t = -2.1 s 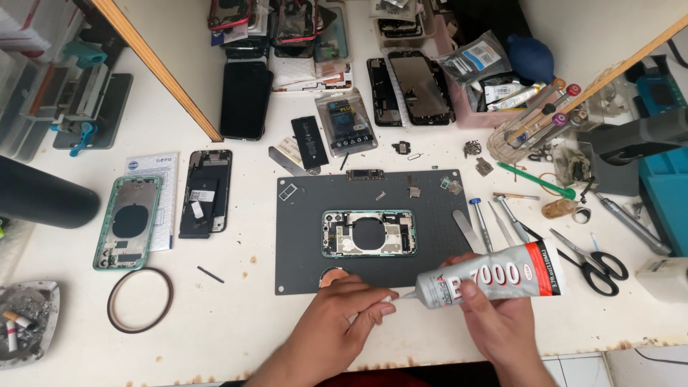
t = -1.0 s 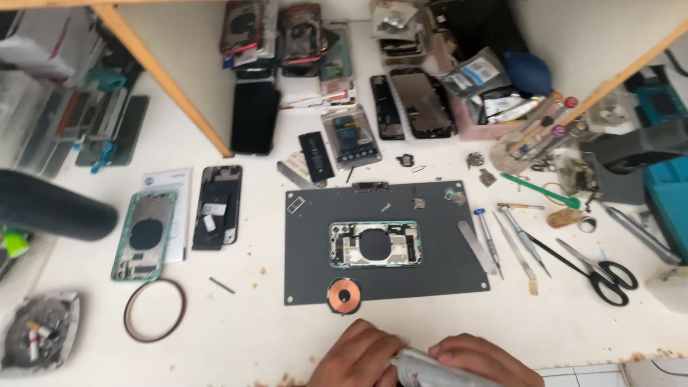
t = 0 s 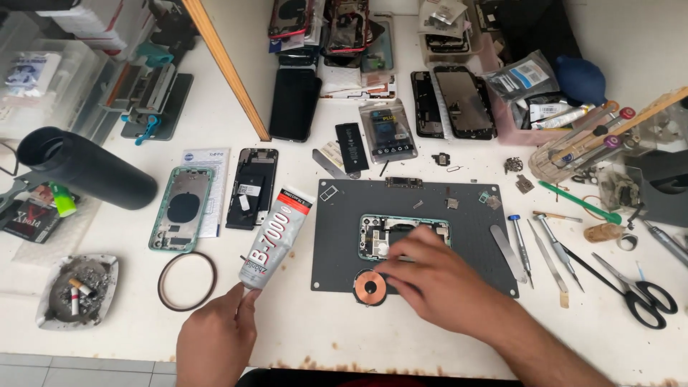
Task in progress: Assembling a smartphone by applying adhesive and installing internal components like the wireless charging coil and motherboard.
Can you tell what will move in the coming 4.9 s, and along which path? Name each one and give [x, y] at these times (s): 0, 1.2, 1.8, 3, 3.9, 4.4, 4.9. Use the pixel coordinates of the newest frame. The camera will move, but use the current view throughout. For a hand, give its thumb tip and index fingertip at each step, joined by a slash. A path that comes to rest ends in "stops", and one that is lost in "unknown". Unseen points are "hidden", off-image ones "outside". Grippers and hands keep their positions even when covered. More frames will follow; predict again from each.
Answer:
round wireless charging coil: [370, 287] [374, 289] [415, 306] [413, 238] [416, 230] [437, 227] [407, 237]
left hand: [251, 297]/[243, 311] [314, 302]/[300, 286] [409, 283]/[423, 268] [413, 239]/[414, 211] [416, 228]/[411, 204] [385, 222]/[384, 207] [377, 228]/[377, 221]
right hand: [389, 278]/[374, 272] [373, 288]/[370, 284] [439, 298]/[427, 304] [437, 249]/[439, 238] [415, 243]/[436, 215] [440, 254]/[435, 211] [417, 261]/[408, 224]

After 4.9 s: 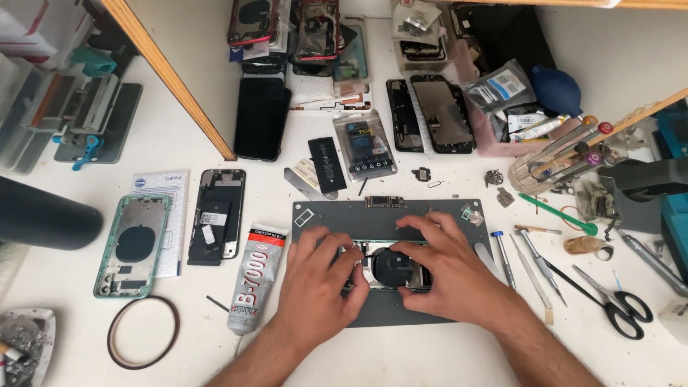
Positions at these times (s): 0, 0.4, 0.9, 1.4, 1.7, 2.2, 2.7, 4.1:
left hand: [359, 264]/[359, 256] [359, 285]/[367, 271] [367, 296]/[375, 278] [371, 296]/[379, 276] [372, 297]/[380, 272] [373, 297]/[379, 274] [374, 295]/[379, 272] [370, 291]/[365, 278]
right hand: [403, 292]/[391, 252] [397, 288]/[387, 250] [394, 291]/[384, 250] [396, 290]/[385, 251] [396, 289]/[385, 251] [399, 286]/[386, 247] [410, 272]/[409, 262] [407, 265]/[409, 268]

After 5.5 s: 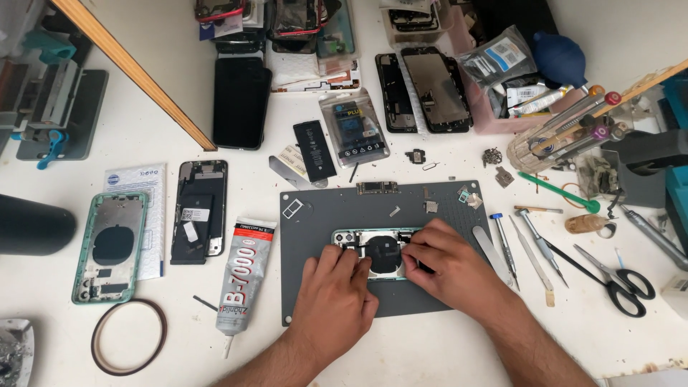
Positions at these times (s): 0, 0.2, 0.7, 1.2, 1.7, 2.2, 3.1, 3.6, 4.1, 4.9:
right hand: [401, 255]/[402, 256] [415, 253]/[405, 249] [413, 269]/[405, 257] [402, 291]/[394, 261] [393, 306]/[389, 266] [394, 303]/[389, 265] [401, 294]/[402, 256] [400, 296]/[398, 260] [388, 290]/[387, 247] [384, 285]/[381, 242]

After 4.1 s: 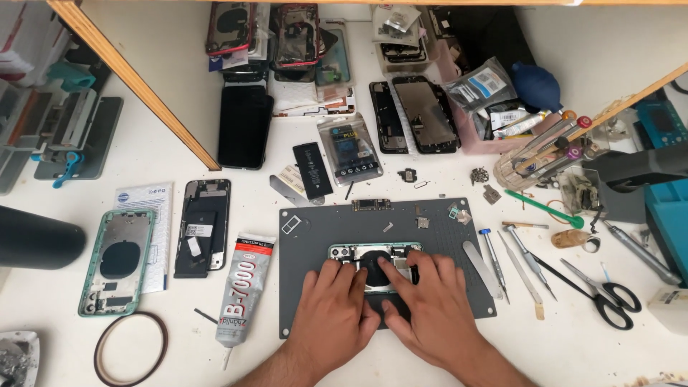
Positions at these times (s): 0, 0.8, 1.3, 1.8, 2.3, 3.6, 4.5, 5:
left hand: [369, 303]/[362, 273] [368, 306]/[360, 271] [368, 308]/[361, 271] [370, 312]/[367, 277] [378, 316]/[369, 281] [374, 324]/[369, 289] [367, 318]/[366, 287] [336, 287]/[338, 269]
right hand: [384, 302]/[383, 260] [380, 297]/[377, 255] [395, 310]/[385, 274] [400, 311]/[390, 282] [394, 304]/[391, 266] [384, 296]/[366, 261] [395, 305]/[383, 281] [394, 293]/[388, 255]

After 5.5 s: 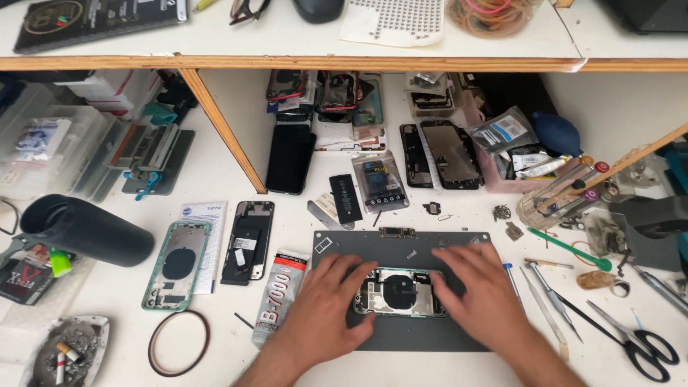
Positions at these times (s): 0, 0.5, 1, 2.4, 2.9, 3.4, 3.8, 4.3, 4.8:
phone motherboard: [398, 232] [400, 232] [401, 231] [414, 278] [411, 279] [405, 276] stops
left hand: [371, 313]/[372, 264] [378, 317]/[376, 262] [378, 320]/[372, 263] [390, 312]/[385, 275] [393, 309]/[385, 276] [386, 300]/[382, 272] stops
right hand: [432, 276]/[433, 250] [413, 240]/[407, 222] [407, 241]/[404, 225] [424, 282]/[420, 273] [417, 285]/[415, 274] [409, 285]/[408, 273] stops

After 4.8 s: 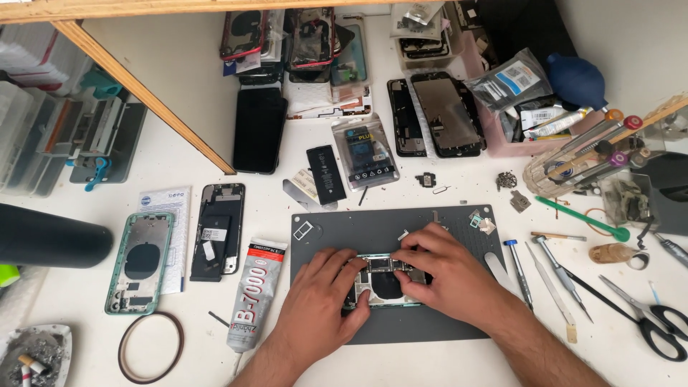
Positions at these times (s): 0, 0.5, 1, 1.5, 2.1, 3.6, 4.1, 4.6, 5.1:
left hand: [367, 292]/[364, 262] [367, 291]/[365, 261] [357, 256]/[348, 269] [361, 255]/[351, 266] [356, 257]/[355, 262] [384, 275]/[382, 258] [387, 272]/[389, 257] stops
right hand: [395, 271]/[392, 261] [395, 273]/[392, 261] [396, 273]/[392, 260] [395, 273]/[392, 258] [395, 273]/[391, 259] [395, 274]/[392, 259] [396, 274]/[394, 255] [408, 274]/[402, 255] [409, 272]/[405, 259]

